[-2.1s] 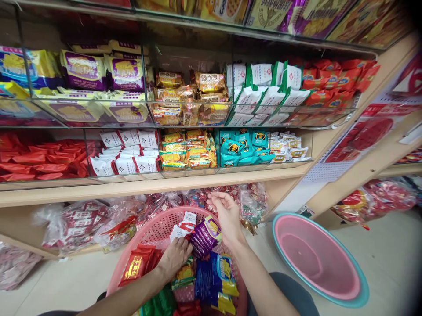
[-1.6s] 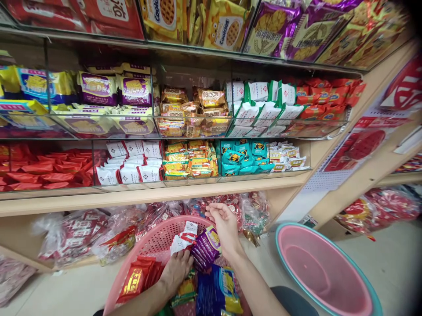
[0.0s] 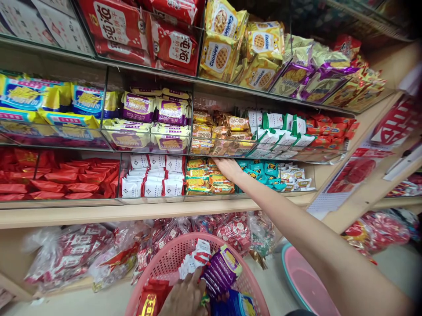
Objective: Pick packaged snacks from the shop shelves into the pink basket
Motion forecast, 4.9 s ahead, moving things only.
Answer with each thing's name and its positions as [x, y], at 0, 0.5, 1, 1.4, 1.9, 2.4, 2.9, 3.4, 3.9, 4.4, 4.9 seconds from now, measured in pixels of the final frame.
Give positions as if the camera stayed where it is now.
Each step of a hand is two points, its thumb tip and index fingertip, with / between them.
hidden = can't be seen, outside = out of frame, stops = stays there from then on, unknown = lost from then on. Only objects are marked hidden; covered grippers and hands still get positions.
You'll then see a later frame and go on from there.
small yellow-green snack packet: hidden hidden [218, 167] [217, 226] [201, 259] [199, 276] [196, 292] [192, 297] [196, 293] stops
left hand: [202, 311]/[205, 281] [201, 313]/[207, 284] [201, 283]/[204, 264] [203, 249]/[205, 248] [204, 256]/[202, 261] unknown
right hand: [219, 163]/[211, 156] [223, 166]/[210, 159] [228, 172]/[216, 161] [221, 237]/[226, 213] [203, 274]/[207, 247] [214, 296]/[191, 279] [210, 313]/[195, 278] outside/[187, 301] [204, 255]/[198, 232] [223, 184]/[218, 167] [225, 177]/[220, 161]

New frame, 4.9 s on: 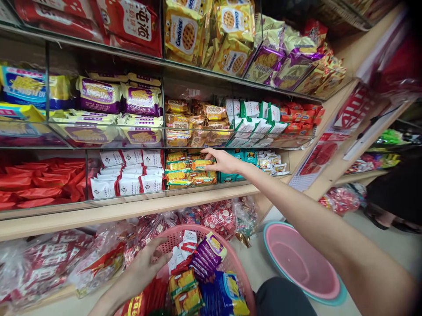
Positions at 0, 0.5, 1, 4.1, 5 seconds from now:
pink perforated basket: [186, 284] [186, 284] [186, 284] outside outside
small yellow-green snack packet: [201, 164] [214, 184] [176, 232] [185, 279] [185, 279]
left hand: [173, 252]/[170, 242] [180, 248]/[180, 240] [178, 237]/[176, 242] unknown
right hand: [205, 169]/[200, 154] [217, 192]/[216, 172] [180, 243]/[180, 220] [274, 300]/[259, 283] [274, 296]/[254, 273]

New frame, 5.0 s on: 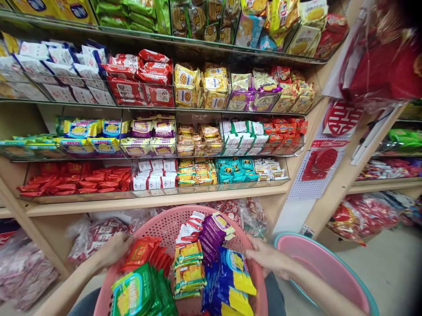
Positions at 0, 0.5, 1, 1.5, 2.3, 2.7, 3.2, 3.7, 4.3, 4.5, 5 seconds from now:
pink perforated basket: [182, 270] [186, 245] [187, 238] [186, 235] [189, 236] [189, 237] [186, 240] [188, 243] [182, 253] [179, 262] [178, 261]
small yellow-green snack packet: hidden hidden hidden hidden hidden hidden [186, 165] [184, 166] [196, 227] [187, 244] [186, 252]
left hand: [139, 237]/[129, 250] [142, 233]/[136, 245] unknown
right hand: [247, 258]/[238, 246] [243, 255]/[234, 239] [239, 251]/[230, 237] [236, 252]/[233, 238] [188, 169]/[186, 168] [183, 170]/[185, 167] [185, 171]/[184, 166] [186, 169]/[185, 165] [199, 220]/[206, 225] [191, 241]/[198, 235] [192, 265]/[188, 249]

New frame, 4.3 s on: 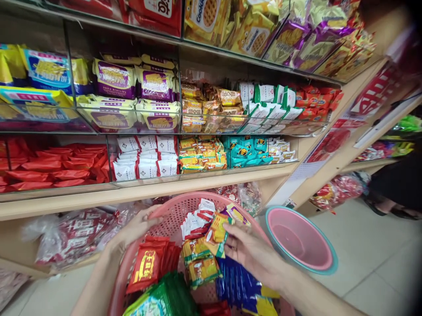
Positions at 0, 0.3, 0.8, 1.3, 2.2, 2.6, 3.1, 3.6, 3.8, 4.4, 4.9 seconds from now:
pink perforated basket: [199, 263] [198, 276] [198, 276] [198, 273] [199, 269] [199, 260] [198, 263] [197, 272] [198, 268] [200, 251] [200, 248]
small yellow-green snack packet: [218, 233] [209, 256] [201, 257] [197, 254] [190, 252] [189, 250] [189, 251] [188, 254] [188, 250] [198, 247] [198, 247]
right hand: [224, 225]/[230, 228] [215, 255]/[217, 239] [211, 273]/[203, 253] [217, 276]/[204, 258] [210, 265]/[193, 250] [198, 262]/[189, 245] [195, 264]/[184, 247] [195, 261]/[183, 244] [195, 273]/[182, 245] [191, 146]/[182, 141] [189, 143]/[180, 138]

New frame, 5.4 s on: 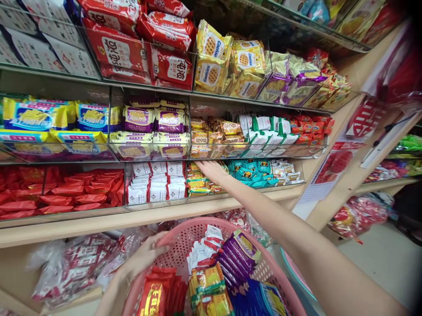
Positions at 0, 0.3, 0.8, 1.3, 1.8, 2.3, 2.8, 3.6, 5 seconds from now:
pink perforated basket: [211, 281] [211, 283] [212, 283] [211, 284] [211, 289] [213, 300] [212, 314] [211, 300] [211, 278]
small yellow-green snack packet: hidden hidden hidden hidden hidden [226, 169] [215, 263] [204, 279] [211, 277]
right hand: [204, 168]/[195, 162] [208, 169]/[198, 162] [218, 171]/[217, 165] [214, 171]/[213, 167] [219, 173]/[214, 173] [234, 172]/[224, 166] [226, 268]/[216, 249] [217, 289]/[209, 268] [197, 166]/[199, 166]

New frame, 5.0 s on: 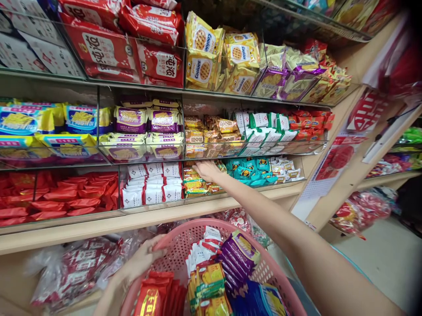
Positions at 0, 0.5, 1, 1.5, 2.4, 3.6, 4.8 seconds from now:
pink perforated basket: [210, 281] [210, 283] [209, 284] [208, 296] [204, 308] [209, 312] [209, 293]
small yellow-green snack packet: hidden hidden hidden [227, 193] [226, 264] [210, 274] [213, 273]
right hand: [193, 166]/[196, 166] [191, 171]/[195, 170] [191, 176]/[192, 172] [234, 212]/[222, 194] [234, 253]/[238, 269] [214, 287]/[200, 256] [208, 172]/[206, 163]

